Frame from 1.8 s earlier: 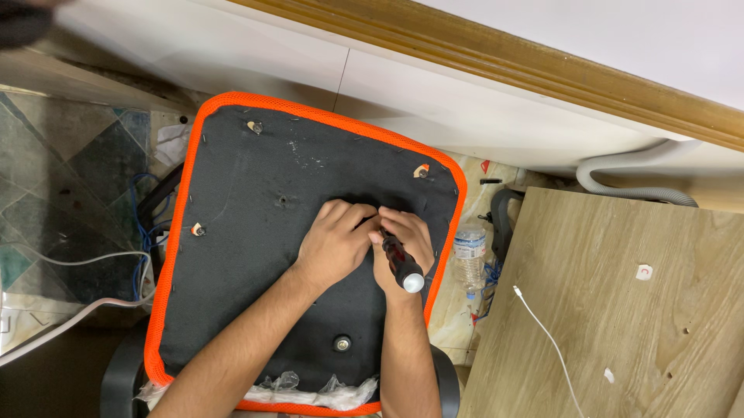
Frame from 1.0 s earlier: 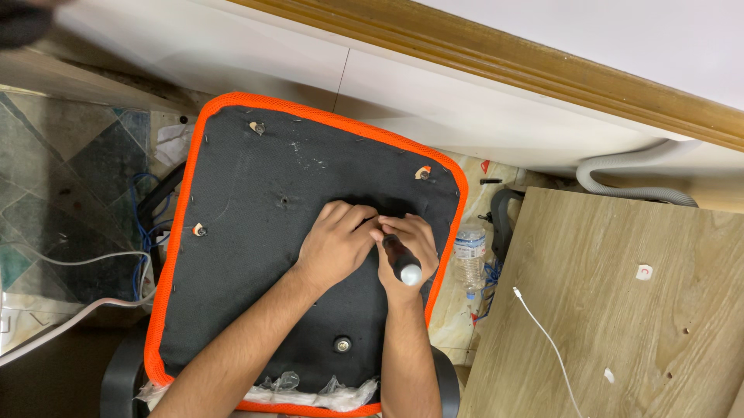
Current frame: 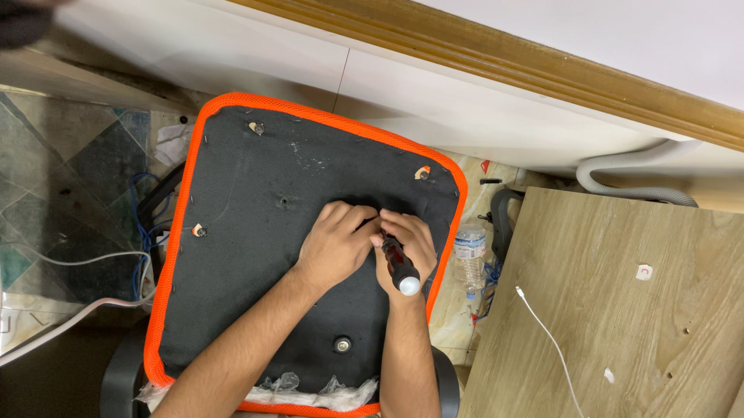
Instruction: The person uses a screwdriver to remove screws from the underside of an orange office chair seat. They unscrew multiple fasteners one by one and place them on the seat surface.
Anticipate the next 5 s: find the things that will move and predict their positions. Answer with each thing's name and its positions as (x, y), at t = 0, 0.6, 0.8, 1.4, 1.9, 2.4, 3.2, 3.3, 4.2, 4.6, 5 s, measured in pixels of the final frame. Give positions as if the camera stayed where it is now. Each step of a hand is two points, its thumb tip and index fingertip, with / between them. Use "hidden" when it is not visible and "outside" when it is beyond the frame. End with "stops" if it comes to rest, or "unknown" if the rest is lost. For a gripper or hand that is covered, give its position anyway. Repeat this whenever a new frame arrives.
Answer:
black and red screwdriver: (396, 260) (399, 253) (395, 260) (415, 260) (414, 265) (405, 263) (418, 260) (416, 259) (391, 259) (410, 259) (411, 257)
right hand: (370, 230)/(383, 226) (371, 225)/(380, 222) (365, 247)/(403, 238) (386, 245)/(399, 224) (389, 254)/(402, 224) (375, 251)/(400, 232) (395, 252)/(406, 228) (390, 245)/(401, 231) (367, 256)/(402, 241) (387, 250)/(408, 234) (384, 248)/(399, 225)

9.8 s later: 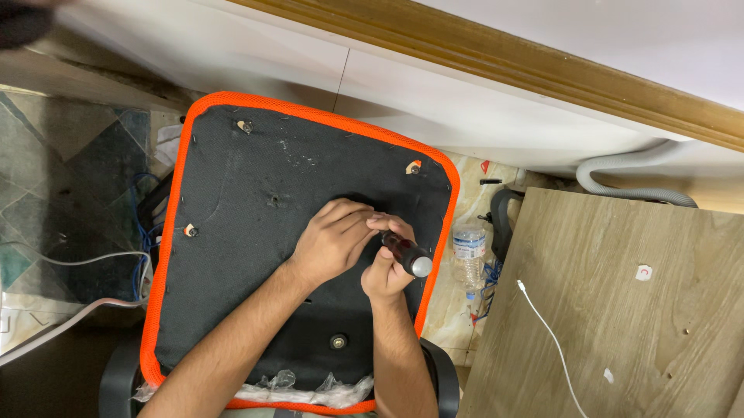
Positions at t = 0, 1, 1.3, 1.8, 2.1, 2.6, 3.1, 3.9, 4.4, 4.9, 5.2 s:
black and red screwdriver: (402, 250) (405, 252) (412, 252) (405, 252) (387, 255) (402, 252) (401, 256) (405, 259) (386, 258) (402, 258) (412, 271)
right hand: (383, 246)/(389, 218) (384, 246)/(393, 218) (386, 247)/(398, 218) (384, 248)/(401, 223) (370, 247)/(397, 231) (383, 247)/(394, 218) (373, 251)/(394, 223) (379, 250)/(397, 227) (372, 251)/(388, 228) (385, 254)/(391, 222) (381, 250)/(396, 231)

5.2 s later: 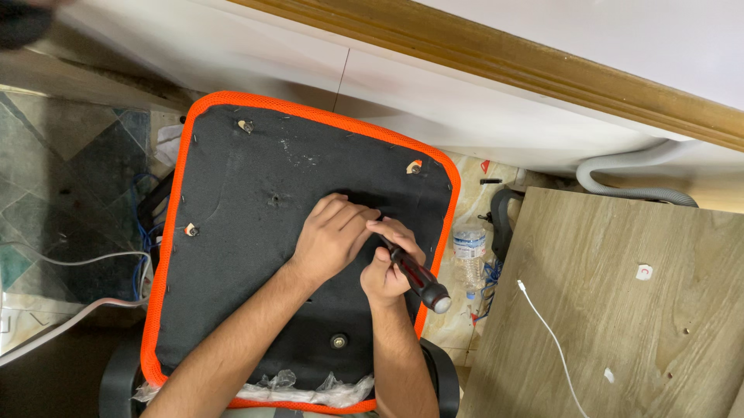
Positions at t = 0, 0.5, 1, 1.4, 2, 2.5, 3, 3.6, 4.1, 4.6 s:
black and red screwdriver: (412, 271) (445, 263) (423, 231) (382, 209) (378, 212) (414, 243) (393, 240) (388, 241) (400, 237) (395, 236)
small black screw: hidden (376, 217) (351, 217) (342, 220) (344, 227) (317, 233) (289, 239) hidden hidden (316, 248)
left hand: (375, 226)/(376, 212) (367, 219)/(364, 210) (359, 220)/(342, 215) (349, 220)/(343, 214) (352, 227)/(342, 221) (256, 198)/(251, 193) (273, 207)/(270, 196) (322, 263)/(319, 244) (312, 235)/(306, 224) (311, 257)/(310, 251)
right hand: (381, 249)/(395, 231) (418, 249)/(436, 224) (395, 230)/(412, 210) (363, 221)/(383, 205) (360, 218)/(381, 209) (389, 246)/(414, 227) (359, 237)/(385, 221) (356, 235)/(378, 220) (370, 233)/(391, 216) (367, 238)/(387, 217)

